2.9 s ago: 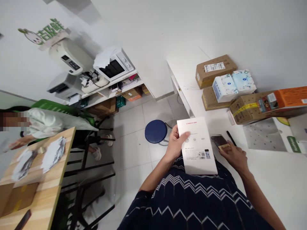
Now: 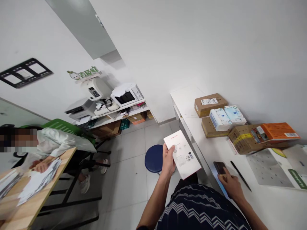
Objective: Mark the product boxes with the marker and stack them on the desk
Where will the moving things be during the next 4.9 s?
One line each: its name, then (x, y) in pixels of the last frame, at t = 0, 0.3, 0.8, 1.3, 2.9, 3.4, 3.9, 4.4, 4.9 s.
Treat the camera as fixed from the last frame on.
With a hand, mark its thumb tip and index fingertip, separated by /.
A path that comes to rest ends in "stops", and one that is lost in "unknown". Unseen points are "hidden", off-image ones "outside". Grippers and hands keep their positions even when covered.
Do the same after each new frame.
flat white product box: (182, 155) (184, 155) (190, 159) (224, 130) (233, 114) stops
brown cardboard box with lengthwise yellow tape: (210, 105) (210, 105) (210, 105) (210, 105) (192, 102) (189, 130) (189, 141) (199, 152) (204, 156)
left hand: (175, 145)/(171, 141) (178, 144)/(173, 140) (184, 144)/(181, 141) (190, 132)/(187, 129) (186, 107)/(183, 107) (173, 141)/(179, 134) (175, 148)/(178, 141) (172, 149)/(175, 146) (173, 143)/(176, 142)
right hand: (220, 173)/(223, 169) (221, 177)/(223, 171) (214, 164)/(206, 165) (235, 144)/(235, 144) (204, 140)/(203, 143) (203, 134)/(199, 131) (203, 147)/(203, 141) (232, 143)/(215, 144) (231, 154)/(223, 153)

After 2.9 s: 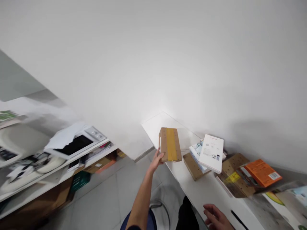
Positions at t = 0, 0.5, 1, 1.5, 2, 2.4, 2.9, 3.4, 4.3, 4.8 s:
brown cardboard box with lengthwise yellow tape: (170, 144) (181, 225) outside outside outside outside outside outside outside outside
left hand: (165, 153)/(161, 147) outside/(168, 220) outside outside outside outside outside outside outside/(177, 221) (190, 225)/(180, 216)
right hand: (202, 207)/(201, 208) (201, 211)/(192, 194) outside/(202, 214) (243, 221)/(219, 216) outside outside outside unknown

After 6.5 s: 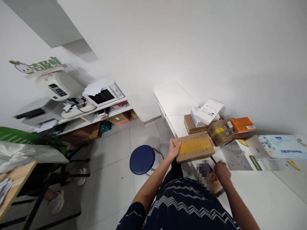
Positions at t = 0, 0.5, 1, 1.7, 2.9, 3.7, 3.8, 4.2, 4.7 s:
black marker pen: (215, 162) (233, 151) (197, 135) (190, 138) (191, 138) (238, 163) (227, 158) (217, 159) (222, 161)
left hand: (180, 141)/(174, 138) (180, 142)/(176, 136) (181, 143)/(181, 139) (181, 143)/(181, 139) (181, 143)/(181, 139) (181, 143)/(181, 139) (181, 143)/(181, 139) (181, 142)/(179, 137) (183, 141)/(177, 138)
right hand: (218, 165)/(217, 165) (223, 146)/(216, 146) (189, 135)/(189, 137) (186, 138)/(185, 139) (187, 137)/(186, 138) (221, 155)/(217, 156) (220, 159)/(218, 162) (213, 168)/(214, 164) (210, 179)/(211, 171)

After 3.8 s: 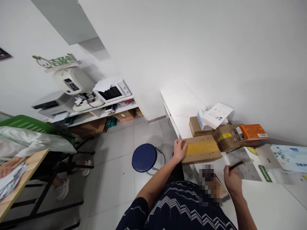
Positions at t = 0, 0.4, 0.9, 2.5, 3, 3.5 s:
smartphone: (214, 186) (214, 186) (211, 183) (194, 157) (196, 157) (200, 161)
brown cardboard box with lengthwise yellow tape: (200, 149) (200, 149) (199, 149) hidden hidden (204, 145)
black marker pen: (235, 165) (223, 165) (227, 168) stops
right hand: (226, 166)/(224, 168) (217, 174)/(218, 170) (213, 185)/(215, 177) (197, 147)/(188, 149) (198, 148)/(187, 150) (203, 153)/(192, 152)

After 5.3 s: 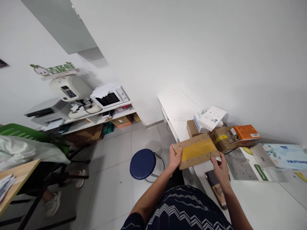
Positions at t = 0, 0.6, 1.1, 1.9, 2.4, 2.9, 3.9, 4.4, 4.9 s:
flat white product box: (213, 118) (213, 118) (213, 118) (213, 118) (213, 118) (211, 117) (185, 170) (193, 164) (192, 161)
brown cardboard box with lengthwise yellow tape: (196, 151) (193, 151) (181, 157) (178, 114) (196, 107) (198, 110) stops
left hand: (181, 147)/(176, 145) (183, 166)/(170, 143) (174, 186)/(168, 153) (177, 121)/(172, 111) (188, 113)/(187, 105) (217, 130)/(208, 116) (176, 197)/(176, 169) (180, 171)/(177, 158) (180, 164)/(176, 155)
right hand: (213, 156)/(218, 151) (211, 157)/(214, 149) (199, 154)/(198, 152) (198, 159)/(197, 158) (199, 158)/(198, 158) (196, 160)/(195, 160) unknown

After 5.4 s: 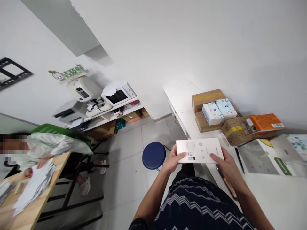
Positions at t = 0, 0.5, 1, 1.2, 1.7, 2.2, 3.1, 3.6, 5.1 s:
flat white product box: (200, 151) (197, 149) (194, 152) (196, 148) (187, 145) (185, 145) (194, 154) (190, 150) (193, 147)
left hand: (187, 153)/(183, 145) (185, 148)/(181, 142) (182, 149)/(179, 141) (177, 143)/(172, 136) (188, 149)/(180, 142) (187, 148)/(180, 141) (172, 133)/(175, 128) (184, 152)/(184, 141) (170, 135)/(175, 143)
right hand: (210, 152)/(211, 145) (208, 151)/(209, 144) (206, 150)/(209, 141) (207, 149)/(210, 143) (200, 153)/(202, 148) (200, 155)/(199, 148) (213, 163)/(199, 162) (214, 153)/(199, 154) unknown

